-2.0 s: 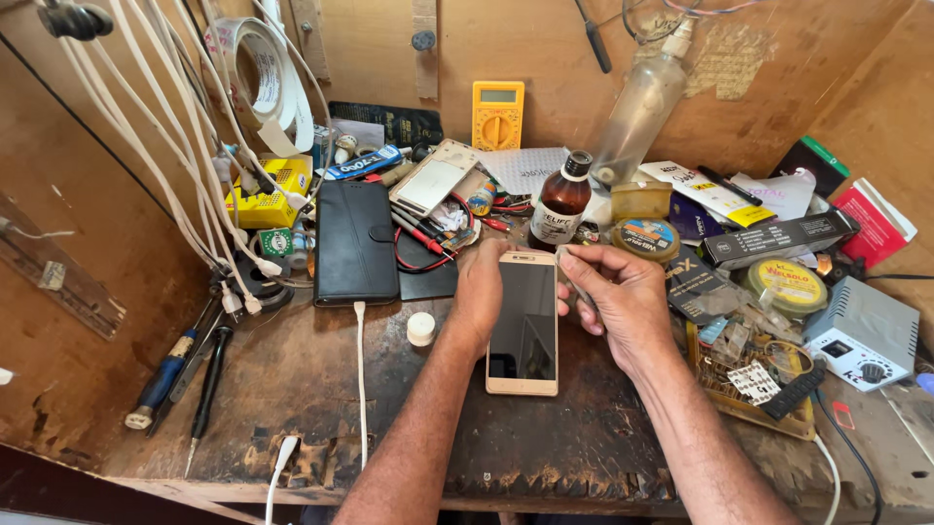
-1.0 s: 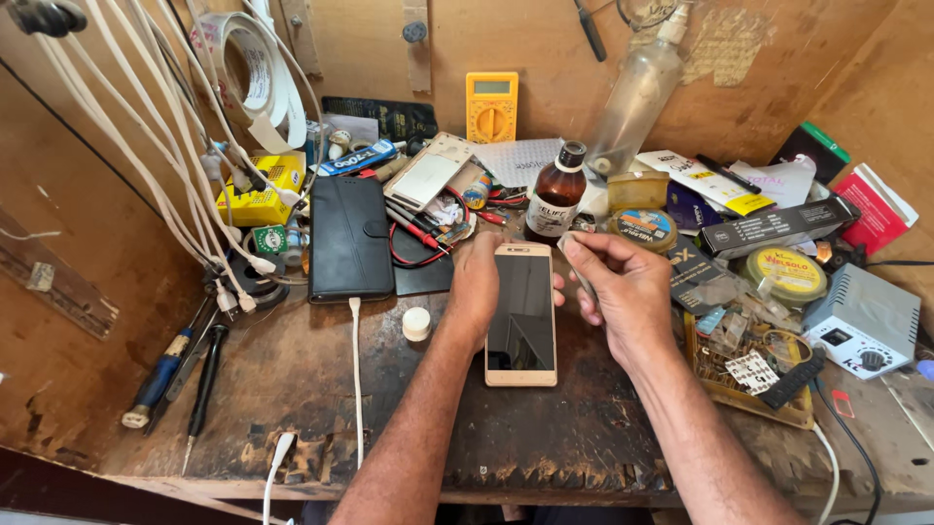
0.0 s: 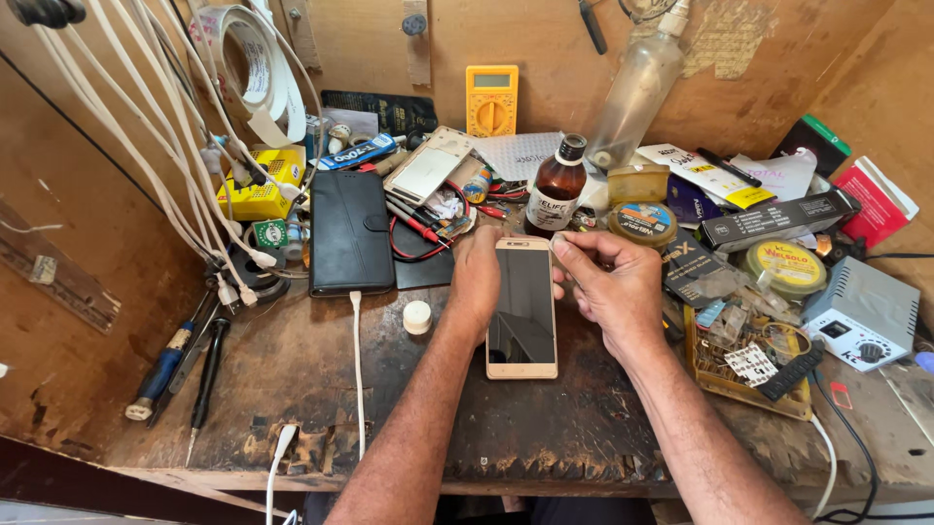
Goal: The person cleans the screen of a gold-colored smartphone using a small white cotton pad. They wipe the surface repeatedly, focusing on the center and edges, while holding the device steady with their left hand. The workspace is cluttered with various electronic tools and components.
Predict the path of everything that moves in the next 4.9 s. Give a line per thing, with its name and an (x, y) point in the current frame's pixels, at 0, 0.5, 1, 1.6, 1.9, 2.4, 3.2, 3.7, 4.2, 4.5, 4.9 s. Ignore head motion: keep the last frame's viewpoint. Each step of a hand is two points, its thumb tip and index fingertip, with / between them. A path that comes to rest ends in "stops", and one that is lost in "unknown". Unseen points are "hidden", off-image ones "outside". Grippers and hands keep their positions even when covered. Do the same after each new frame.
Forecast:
gold smartphone: (521, 308) (516, 292) (516, 290) (516, 292) (515, 292) (518, 295) (522, 298) (518, 296) (518, 296) (511, 292) (513, 287)
small white cotton pad: (559, 239) (565, 247) (545, 258) (541, 259) (541, 260) (540, 258) (545, 268) stops
left hand: (485, 229)/(505, 241) (467, 223)/(520, 223) (462, 220)/(505, 225) (465, 222)/(512, 227) (468, 225)/(513, 230) (469, 227)/(513, 233) (471, 227)/(520, 236) (468, 225)/(514, 232) (466, 226)/(513, 231) (462, 222)/(511, 225) (459, 209)/(520, 226)
right hand: (561, 245)/(556, 241) (566, 258)/(570, 238) (549, 264)/(550, 246) (547, 267)/(550, 249) (547, 266)/(547, 249) (544, 264)/(545, 248) (547, 273)/(549, 259) (548, 283)/(550, 269) (551, 288)/(552, 273) (546, 280)/(544, 272) (548, 277)/(546, 268)

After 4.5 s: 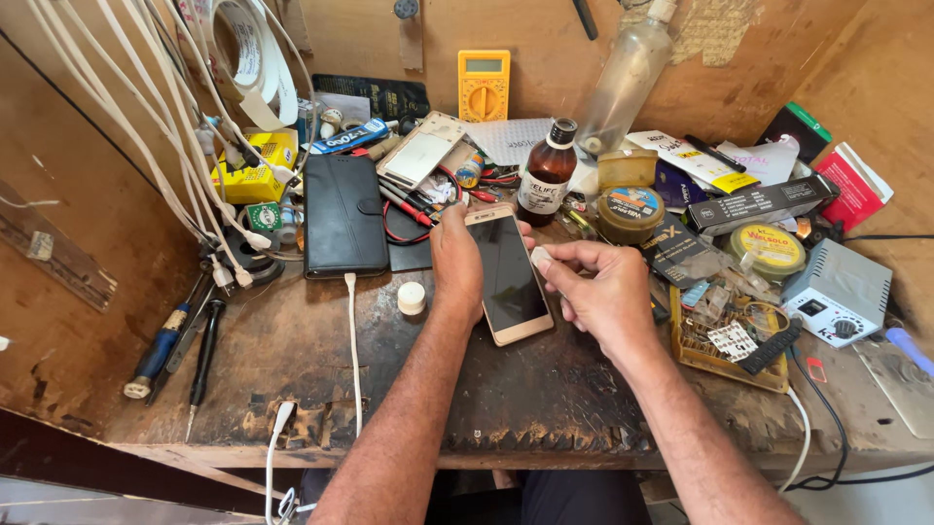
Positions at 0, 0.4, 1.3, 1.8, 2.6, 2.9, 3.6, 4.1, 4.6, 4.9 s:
small white cotton pad: (540, 257) (543, 255) (534, 255) (536, 260) (543, 277) (544, 281) (549, 293) (551, 298) (554, 306) (554, 307)
right hand: (541, 260)/(539, 253) (543, 257)/(540, 249) (537, 264)/(539, 245) (539, 270)/(542, 253) (546, 285)/(548, 268) (548, 289)/(550, 271) (552, 301)/(555, 283) (553, 308)/(557, 290) (559, 316)/(563, 300) (558, 318)/(563, 300)

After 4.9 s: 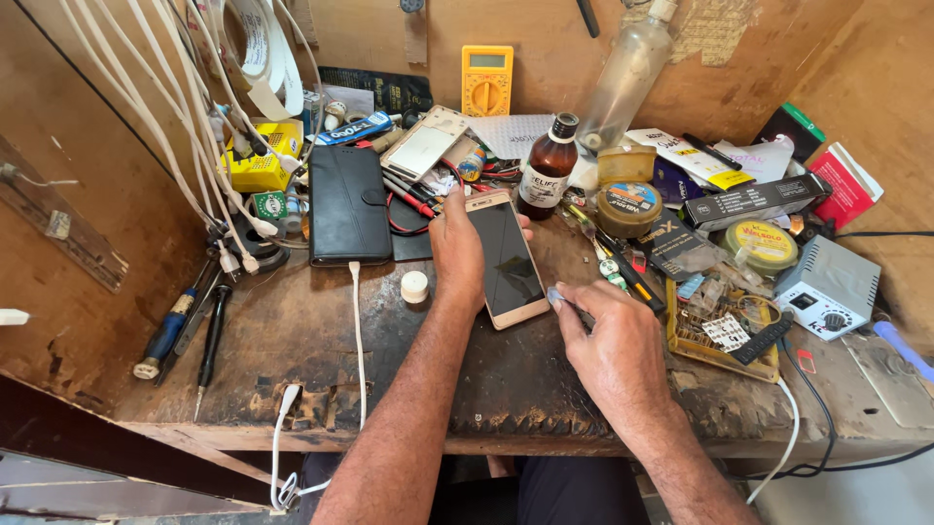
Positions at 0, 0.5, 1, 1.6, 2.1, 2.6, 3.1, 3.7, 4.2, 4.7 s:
small white cotton pad: (553, 295) (554, 293) (554, 290) (558, 291) (553, 287) (551, 275) (543, 256) (538, 244) (538, 239) (542, 225)
right hand: (557, 306)/(562, 289) (558, 298)/(562, 283) (556, 295)/(559, 281) (556, 291)/(558, 287) (556, 289)/(559, 277) (554, 278)/(557, 267) (546, 262)/(547, 252) (542, 245)/(543, 237) (542, 242)/(544, 233) (546, 229)/(550, 220)

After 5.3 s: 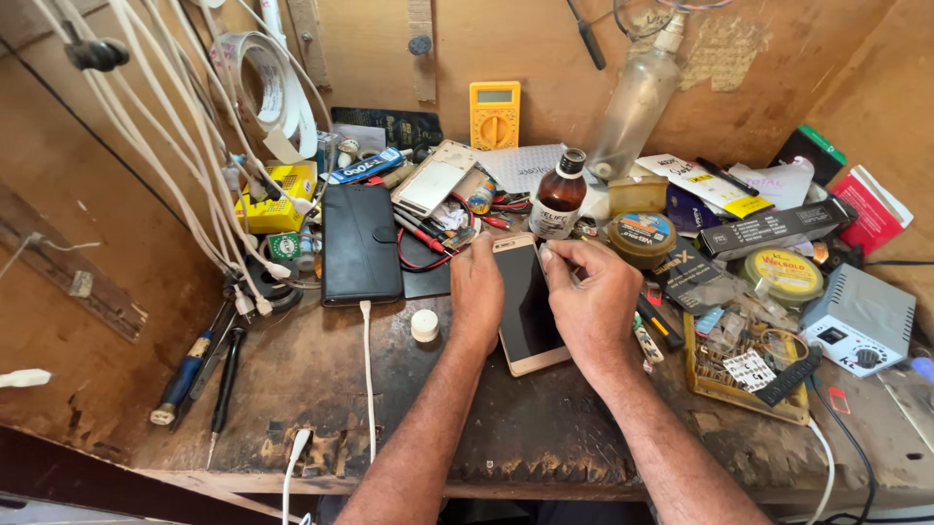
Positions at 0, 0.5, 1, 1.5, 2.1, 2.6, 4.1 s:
small white cotton pad: (544, 251) (540, 240) (541, 237) (540, 239) (541, 239) (541, 245) (544, 272)
right hand: (549, 254)/(552, 243) (544, 245)/(550, 235) (544, 238)/(547, 230) (543, 237)/(547, 230) (544, 241)/(547, 231) (545, 249)/(549, 235) (546, 277)/(551, 263)

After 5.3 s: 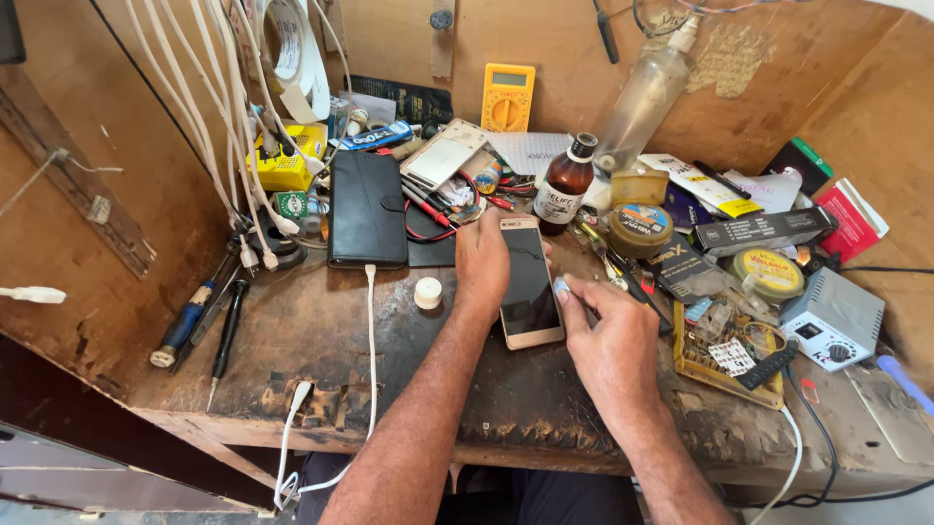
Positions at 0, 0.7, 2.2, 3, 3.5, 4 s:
small white cotton pad: (560, 287) (566, 307) (573, 330) (579, 318) (578, 315) (571, 325)
left hand: (492, 209)/(530, 225) (493, 211)/(530, 226) (490, 211)/(526, 223) (479, 206)/(531, 220) (474, 204)/(526, 216) (489, 207)/(532, 222)
right hand: (565, 293)/(571, 278) (570, 316)/(574, 301) (577, 336)/(581, 325) (585, 327)/(582, 318) (586, 325)/(580, 316) (574, 327)/(576, 315)

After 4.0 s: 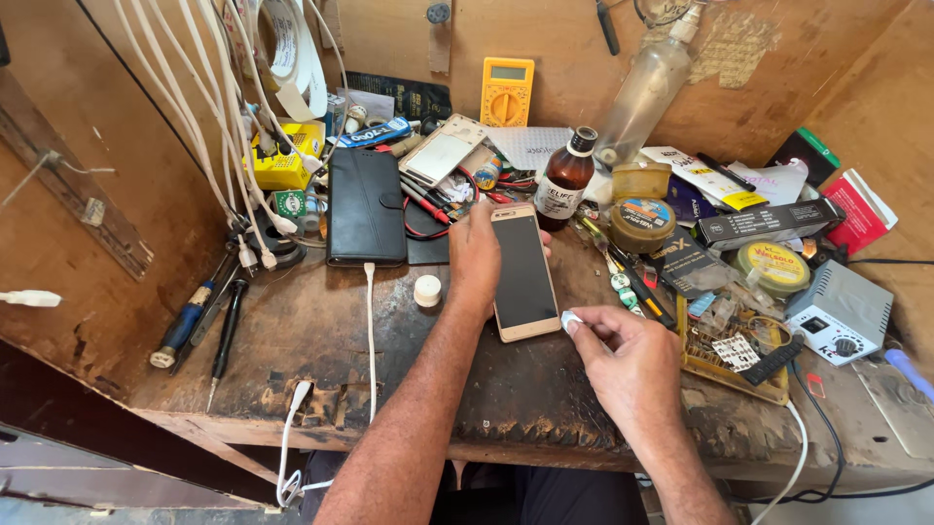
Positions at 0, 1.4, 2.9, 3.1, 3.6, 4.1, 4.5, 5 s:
small white cotton pad: (569, 321) (562, 283) (552, 266) (553, 264) (554, 265) (555, 266) (552, 270) (558, 293)
right hand: (573, 322)/(574, 310) (567, 287)/(567, 278) (554, 267)/(551, 264) (556, 267)/(552, 268) (560, 268)/(553, 267) (562, 269)/(556, 267) (557, 275)/(553, 272) (561, 299)/(560, 295)

